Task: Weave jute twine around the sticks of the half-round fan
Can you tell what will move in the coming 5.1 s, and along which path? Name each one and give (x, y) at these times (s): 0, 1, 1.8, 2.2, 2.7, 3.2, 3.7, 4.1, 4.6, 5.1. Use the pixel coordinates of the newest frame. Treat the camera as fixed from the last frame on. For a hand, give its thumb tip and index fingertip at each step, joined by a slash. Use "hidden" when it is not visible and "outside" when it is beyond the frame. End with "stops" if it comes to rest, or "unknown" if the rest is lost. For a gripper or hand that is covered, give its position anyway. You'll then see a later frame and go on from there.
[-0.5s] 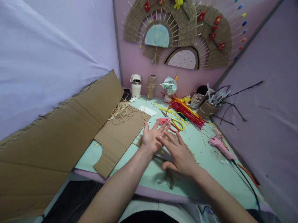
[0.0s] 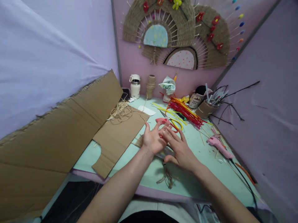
left hand: (147, 121)/(163, 120) (151, 122)/(168, 121) (187, 157)/(188, 147) (183, 162)/(186, 154) (187, 145)/(186, 147) (189, 141)/(190, 144) outside/(219, 216) (202, 180)/(202, 180) (203, 183)/(201, 184) (203, 184)/(202, 183)
right hand: (161, 164)/(159, 134) (164, 141)/(160, 138) (208, 145)/(209, 139) (205, 148)/(205, 143) (203, 149)/(202, 144) (204, 149)/(204, 144) (198, 147)/(196, 141) (192, 144)/(190, 138) stops

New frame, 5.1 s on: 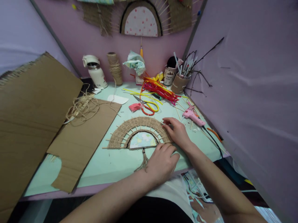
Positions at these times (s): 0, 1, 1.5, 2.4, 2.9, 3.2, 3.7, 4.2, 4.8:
pink clay lump in plastic wrap: (135, 107) (135, 107) (135, 107) (135, 107) (141, 108) (149, 109) (136, 109) (134, 109) (130, 110)
left hand: (177, 159)/(177, 159) (177, 160)/(176, 159) (177, 160)/(176, 159) (143, 109)/(141, 101) (143, 110)/(139, 109) (150, 110)/(147, 108) (140, 108)/(136, 104) (151, 110)/(150, 110) (148, 114)/(148, 113)
right hand: (165, 125)/(162, 120) (168, 131)/(161, 122) (168, 132)/(161, 124) (176, 92)/(174, 89) (159, 105)/(157, 103) (153, 108)/(151, 106) (154, 105)/(154, 105) (151, 111)/(151, 110) (154, 111)/(155, 110)

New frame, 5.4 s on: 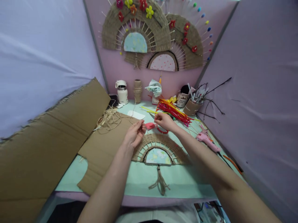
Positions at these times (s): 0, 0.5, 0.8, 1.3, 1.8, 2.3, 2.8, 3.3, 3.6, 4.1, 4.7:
left hand: (142, 120)/(143, 121) (144, 126)/(145, 123) (143, 122)/(144, 124) (143, 122)/(144, 125) (145, 131)/(144, 125) (142, 128)/(141, 127) (143, 126)/(145, 123) (149, 121)/(151, 122) (150, 119)/(154, 116) (153, 122)/(157, 120) (153, 120)/(158, 119)
right hand: (155, 121)/(155, 121) (154, 123)/(153, 123) (154, 122)/(154, 125) (155, 121)/(153, 120) (158, 121)/(154, 118) (160, 120)/(156, 120) (163, 123)/(158, 119) (165, 122)/(160, 119) (162, 118)/(157, 116) (161, 123)/(156, 120) (184, 122)/(181, 119)

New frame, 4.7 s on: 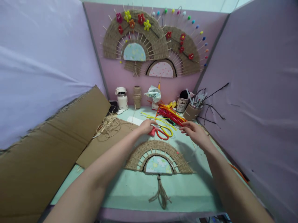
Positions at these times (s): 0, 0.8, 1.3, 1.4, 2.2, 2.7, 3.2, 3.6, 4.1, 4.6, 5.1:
left hand: (153, 126)/(158, 125) (150, 132)/(160, 128) (146, 133)/(157, 128) (147, 134)/(157, 129) (140, 134)/(157, 129) (141, 135)/(159, 130) (141, 135)/(158, 129) (140, 135)/(156, 129) (145, 136)/(163, 132) (145, 136)/(164, 132) (150, 136)/(167, 133)
right hand: (185, 128)/(181, 125) (161, 157)/(161, 138) (161, 169)/(159, 143) (162, 167)/(159, 142) (154, 191)/(149, 153) (155, 186)/(154, 149) (156, 193)/(152, 152) (155, 189)/(152, 151) (175, 159)/(173, 145) (162, 174)/(158, 156) (162, 179)/(160, 155)

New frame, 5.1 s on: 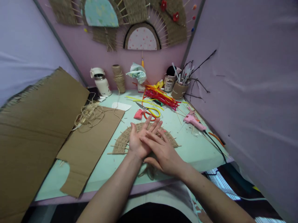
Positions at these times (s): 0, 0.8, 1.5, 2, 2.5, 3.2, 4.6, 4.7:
small pink clay ball: hidden (148, 142) (165, 131) (163, 130) (162, 130) hidden hidden hidden
left hand: (133, 120)/(151, 115) (135, 122)/(154, 118) (131, 120)/(147, 116) (130, 121)/(146, 117) (130, 121)/(146, 118) (136, 120)/(149, 120) (159, 138)/(165, 137) (159, 138)/(164, 137)
right hand: (146, 159)/(144, 137) (151, 142)/(147, 136) (169, 129)/(167, 123) (165, 130)/(161, 125) (164, 130)/(161, 126) (169, 130)/(165, 125) (168, 136)/(161, 129) (169, 135)/(162, 127)

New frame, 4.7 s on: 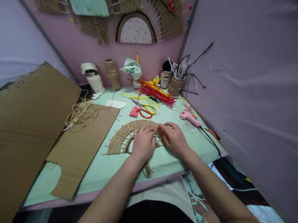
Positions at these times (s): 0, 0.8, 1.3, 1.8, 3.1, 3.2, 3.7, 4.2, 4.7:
small pinch of pink clay: hidden hidden hidden hidden (146, 115) (147, 115) (148, 116) (149, 116) (152, 117)
left hand: (154, 136)/(160, 135) (158, 138)/(164, 135) (136, 108)/(134, 105) (135, 107)/(137, 107) (145, 112)/(147, 112) (148, 113)/(148, 111) (149, 113)/(147, 108) (150, 115)/(148, 111) (152, 117)/(148, 113)
right hand: (165, 132)/(158, 125) (173, 128)/(168, 122) (158, 105)/(155, 104) (159, 108)/(156, 109) (155, 111)/(152, 112) (155, 111)/(152, 111) (152, 117)/(149, 115) (152, 117)/(150, 117) (154, 116)/(154, 118)

